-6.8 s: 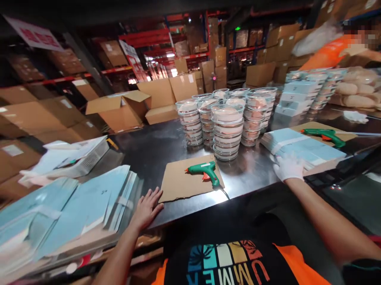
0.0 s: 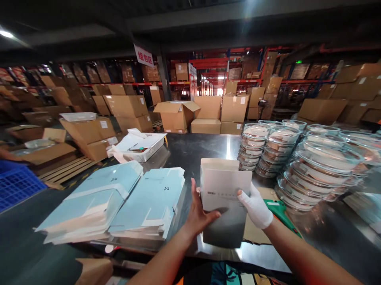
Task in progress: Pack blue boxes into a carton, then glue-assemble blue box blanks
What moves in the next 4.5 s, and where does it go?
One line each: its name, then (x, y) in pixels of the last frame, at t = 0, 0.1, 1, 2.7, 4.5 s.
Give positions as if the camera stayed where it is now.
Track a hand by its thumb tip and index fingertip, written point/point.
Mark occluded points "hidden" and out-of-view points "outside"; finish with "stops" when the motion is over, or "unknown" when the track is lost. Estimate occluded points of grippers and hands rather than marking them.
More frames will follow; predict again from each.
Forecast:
green hot glue gun: (279, 211) (279, 211) (269, 209) (301, 226) (301, 226)
light blue paper box: (224, 203) (217, 199) (216, 206) (258, 217) (224, 179)
round glass dish with lid: (326, 157) (326, 157) (326, 157) (326, 157) (336, 149)

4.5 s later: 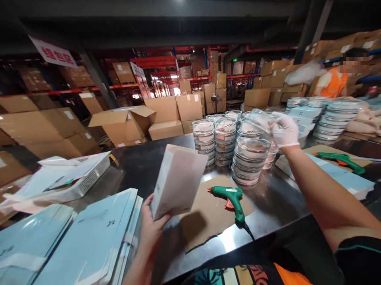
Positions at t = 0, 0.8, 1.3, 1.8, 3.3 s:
light blue paper box: (177, 182) (209, 211) (205, 213) (197, 208) (198, 209)
round glass dish with lid: (259, 127) (205, 201) hidden hidden hidden
left hand: (174, 209)/(156, 196) (204, 233)/(192, 208) (199, 223)/(194, 204) (188, 206)/(185, 196) (189, 202)/(186, 194)
right hand: (268, 124)/(269, 126) (228, 202)/(227, 174) (216, 197)/(217, 183) (234, 207)/(232, 202) (229, 186)/(227, 187)

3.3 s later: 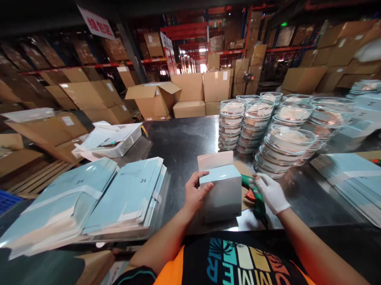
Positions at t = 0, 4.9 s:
green hot glue gun: (255, 194) (280, 184)
light blue paper box: (220, 191) (176, 150)
light blue paper box: (128, 192) (221, 187)
right hand: (253, 177)/(250, 178) (260, 192)/(258, 182)

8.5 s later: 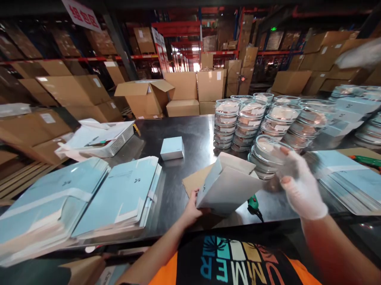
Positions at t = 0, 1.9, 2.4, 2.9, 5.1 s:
green hot glue gun: (253, 204) (228, 187) (246, 186) (255, 188) (255, 188)
light blue paper box: (226, 186) (217, 185) (215, 189) (217, 193) (187, 144)
light blue paper box: (119, 195) (119, 195) (119, 195) (119, 195) (125, 182)
left hand: (211, 210)/(202, 190) (216, 189)/(208, 179) (203, 184)/(198, 175) (208, 188)/(204, 181) (116, 192)/(94, 189)

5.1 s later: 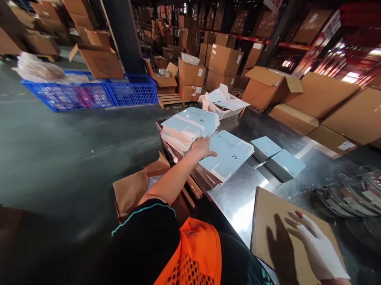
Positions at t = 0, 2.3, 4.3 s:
light blue paper box: (225, 154) outside outside
left hand: (217, 155)/(208, 141) (321, 272)/(309, 235) outside/(343, 241)
right hand: (294, 222)/(294, 215) outside unknown

